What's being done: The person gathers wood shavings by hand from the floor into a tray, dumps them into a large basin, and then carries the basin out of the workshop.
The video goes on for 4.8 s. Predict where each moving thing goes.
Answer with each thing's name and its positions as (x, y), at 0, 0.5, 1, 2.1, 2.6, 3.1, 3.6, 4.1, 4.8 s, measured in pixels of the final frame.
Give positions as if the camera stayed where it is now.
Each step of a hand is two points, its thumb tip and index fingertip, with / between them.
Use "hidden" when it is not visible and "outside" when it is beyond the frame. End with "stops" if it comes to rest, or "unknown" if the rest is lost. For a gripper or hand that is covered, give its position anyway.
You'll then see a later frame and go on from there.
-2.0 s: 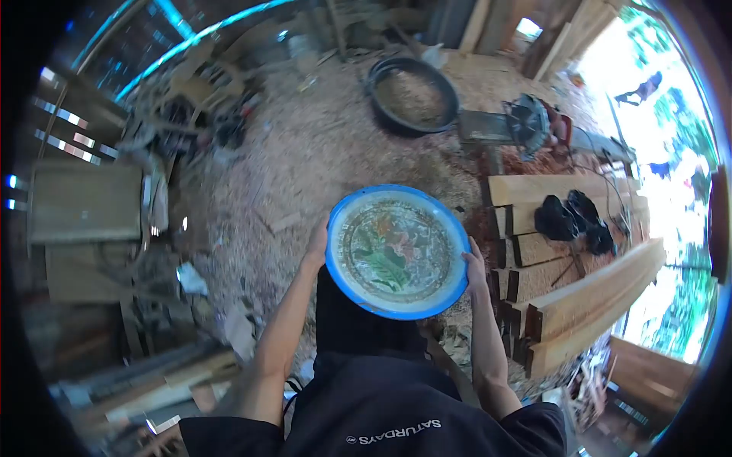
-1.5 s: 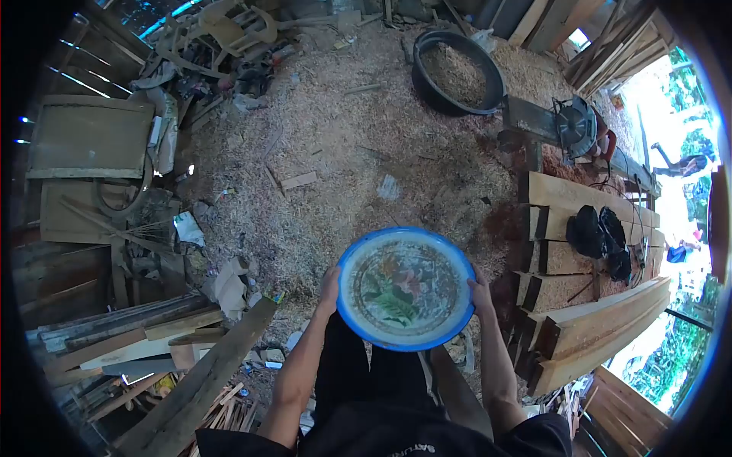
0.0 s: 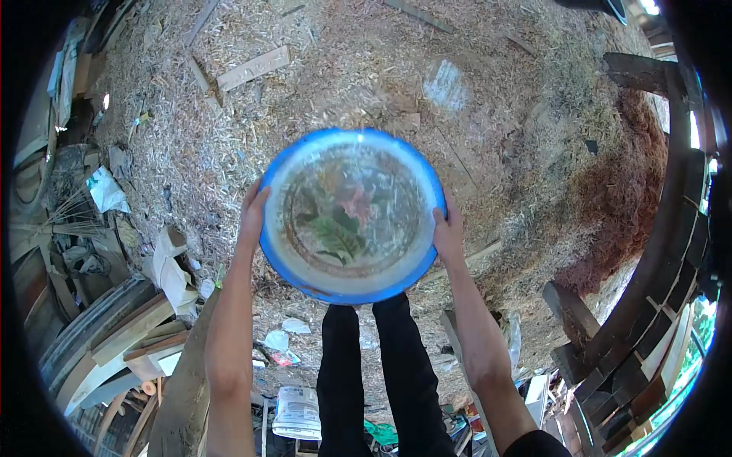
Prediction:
round blue-rimmed floral tray: (352, 216) (351, 186) (347, 161) (341, 154) stops
short pale pink wooden plank: (254, 69) (254, 69) (254, 69) (254, 69) (254, 69) (252, 65) (213, 55) stops
flat grey wooden slat: (419, 16) (419, 16) (419, 16) (419, 16) (419, 16) (417, 15) (474, 23) (471, 18) (471, 18)
left hand: (267, 185)/(266, 177) (257, 156)/(262, 153) (252, 134)/(255, 131) (261, 144)/(252, 139) (262, 86)/(247, 77) (268, 59)/(260, 31) (275, 45)/(261, 28) (283, 23)/(260, 15) (290, 31)/(279, 25)
right hand: (437, 206)/(444, 186) (438, 167)/(447, 144) (429, 136)/(434, 116) (419, 144)/(426, 124) (434, 81)/(446, 68) (396, 30)/(395, 11) (439, 4)/outside outside (338, 22)/(336, 14)

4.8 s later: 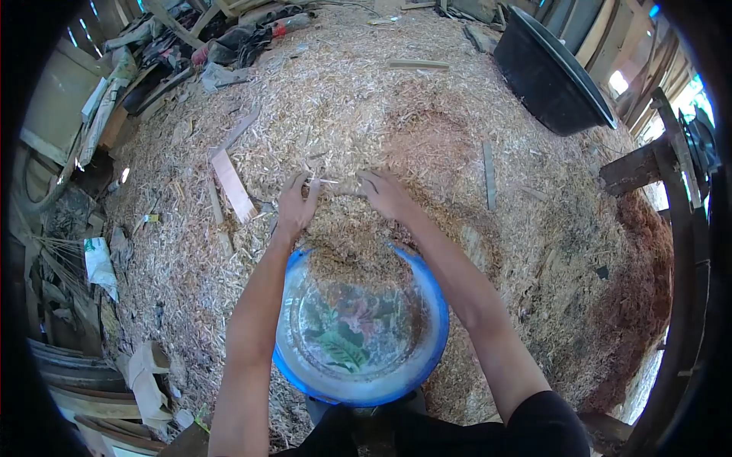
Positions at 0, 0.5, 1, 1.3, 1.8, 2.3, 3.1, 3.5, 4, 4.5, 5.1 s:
heap of wood shavings: (355, 251) (355, 251) (355, 251) (355, 251) (352, 239) (352, 245) (363, 265) (358, 271) (353, 297) stops
left hand: (316, 183)/(305, 173) (316, 162)/(306, 147) (333, 166)/(326, 154) (330, 168)/(326, 157) (326, 182)/(326, 175) (321, 205)/(327, 203) (343, 243)/(333, 220) (351, 266)/(343, 240) (348, 330)/(335, 290) (303, 256)/(286, 227) (345, 164)/(328, 138)
right hand: (366, 181)/(362, 170) (431, 152)/(449, 137) (410, 159)/(426, 140) (383, 175)/(387, 159) (366, 182)/(364, 176) (371, 213)/(362, 203) (393, 213)/(397, 202) (364, 247)/(363, 226) (367, 325)/(363, 288) (429, 239)/(443, 210) (376, 139)/(397, 113)

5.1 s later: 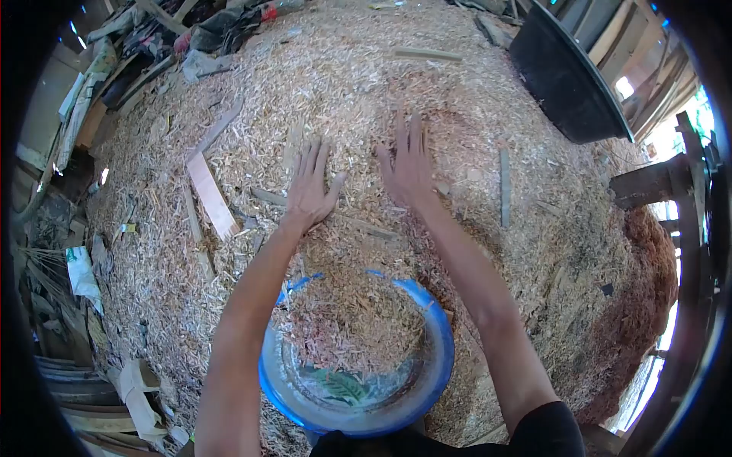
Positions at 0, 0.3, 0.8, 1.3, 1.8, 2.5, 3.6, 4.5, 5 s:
long thin wooden stick: (324, 214) (324, 214) (324, 214) (324, 214) (324, 214) (324, 214) (324, 214) (306, 167) (296, 159)
left hand: (342, 173)/(322, 140) (337, 150)/(318, 124) (335, 152)/(329, 135) (328, 187)/(326, 175) (324, 247)/(322, 231) (339, 306)/(331, 276) (307, 271)/(291, 233) (307, 192)/(290, 173) (331, 188)/(305, 165)
right hand: (380, 145)/(408, 113) (366, 110)/(382, 85) (359, 128)/(363, 114) (345, 190)/(343, 177) (358, 240)/(350, 230) (364, 313)/(357, 283) (415, 259)/(441, 226) (380, 205)/(410, 177) (369, 175)/(385, 151)

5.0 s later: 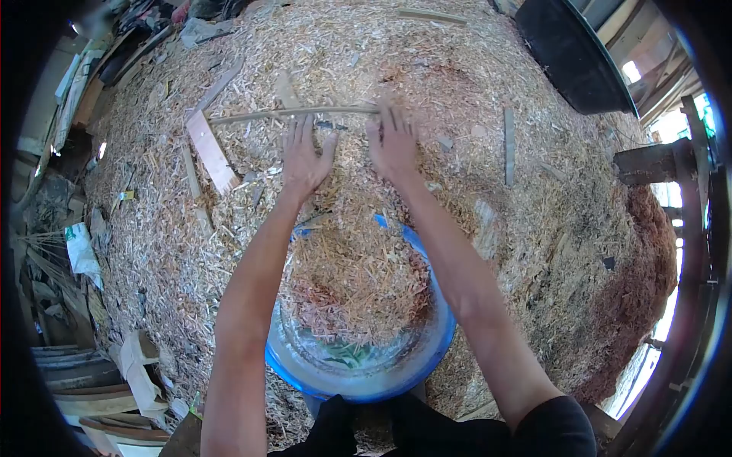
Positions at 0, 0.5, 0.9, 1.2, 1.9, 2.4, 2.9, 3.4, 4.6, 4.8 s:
long thin wooden stick: (297, 112) (308, 104) (328, 92) (328, 92) (328, 92) (328, 92) (328, 92) (328, 92) (393, 103) (433, 138)
dark square scrap piece: hidden hidden hidden hidden (341, 194) (341, 194) (341, 194) (341, 194) (214, 183) (215, 181)
left hand: (332, 137)/(306, 116) (328, 143)/(313, 128) (314, 160)/(318, 156) (317, 178)/(324, 168) (344, 245)/(318, 202) (346, 316)/(330, 276) (335, 354)/(336, 315) (299, 256)/(281, 216) (284, 202)/(268, 173) (331, 205)/(319, 172)
right hand: (371, 125)/(388, 102) (361, 154)/(360, 141) (375, 163)/(365, 169) (383, 184)/(365, 183) (358, 226)/(368, 189) (368, 321)/(358, 285) (394, 335)/(387, 298) (442, 244)/(457, 211) (414, 155)/(420, 140) (458, 192)/(463, 176)

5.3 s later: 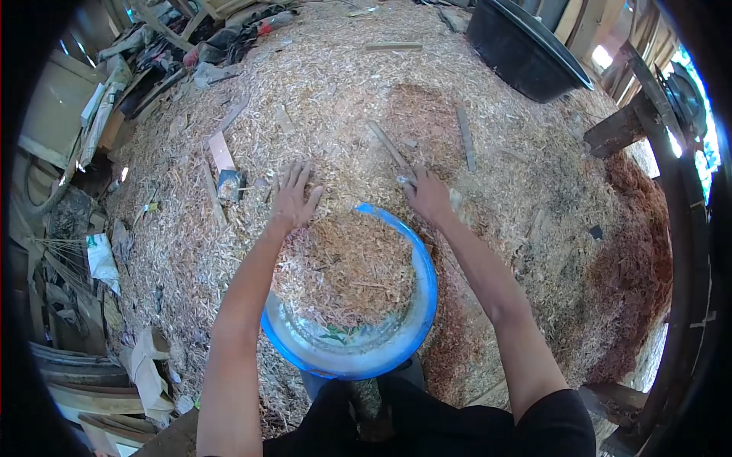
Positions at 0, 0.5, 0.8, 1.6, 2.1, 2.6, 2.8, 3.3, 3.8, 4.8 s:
long thin wooden stick: (403, 163) (405, 146) (386, 134) (396, 186) (457, 183) (436, 144) (434, 143) (393, 170) (429, 140) (393, 183)
small pale wood block: hidden hidden hidden hidden hidden hidden hidden (337, 155) (336, 156) (336, 183)
left hand: (320, 189)/(309, 162) (305, 166)/(286, 147) (311, 159)/(292, 138) (313, 185)/(304, 173) (305, 184)/(294, 166) (332, 170)/(311, 148) (331, 169)/(313, 150) (333, 178)/(315, 172) (313, 169)/(296, 151) (321, 184)/(312, 169)
right hand: (410, 186)/(419, 168) (397, 146)/(396, 133) (377, 136)/(372, 121) (375, 185)/(358, 173) (457, 180)/(455, 162) (432, 148)/(424, 132) (430, 147)/(422, 133) (398, 180)/(389, 165) (422, 135)/(419, 122) (377, 180)/(364, 174)

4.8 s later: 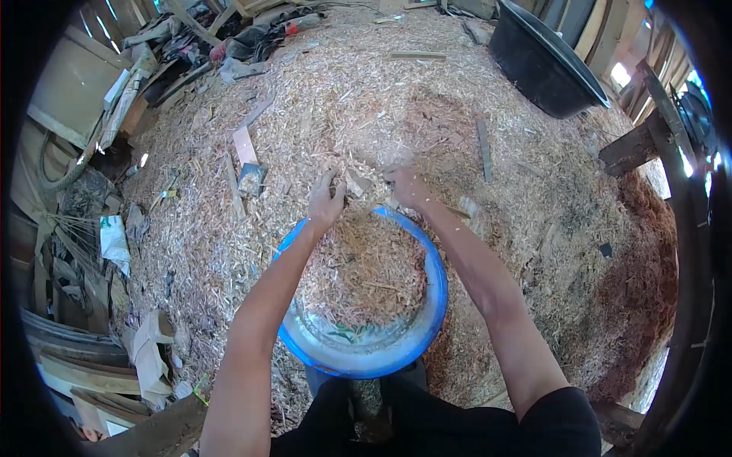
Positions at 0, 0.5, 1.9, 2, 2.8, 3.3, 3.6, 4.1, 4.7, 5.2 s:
round blue-rimmed floral tray: (360, 292) (360, 292) (360, 292) (360, 292) (360, 292) (357, 292) (358, 269) (381, 228) (569, 20) (600, 1)
heap of wood shavings: (360, 271) (360, 271) (362, 273) (363, 273) (360, 274) (357, 271) (360, 242) (398, 141) hidden hidden
long thin wooden stick: (412, 187) (415, 197) (402, 227) (396, 245) (450, 240) (457, 243) (457, 243) hidden hidden hidden
small pale wood block: (358, 183) (374, 254) (374, 254) hidden hidden hidden hidden hidden hidden hidden
left hand: (342, 184)/(334, 169) (336, 221)/(329, 195) (345, 247)/(332, 213) (352, 254)/(343, 221) (312, 274)/(305, 244) (296, 280)/(284, 251) (296, 259)/(281, 225) (276, 158)/(257, 104) unknown
right hand: (396, 184)/(384, 178) (402, 192)/(385, 183) (409, 230)/(392, 215) (401, 247)/(385, 230) (442, 238)/(438, 215) (433, 278)/(447, 255) (440, 255)/(452, 230) (527, 195)/(541, 154) unknown

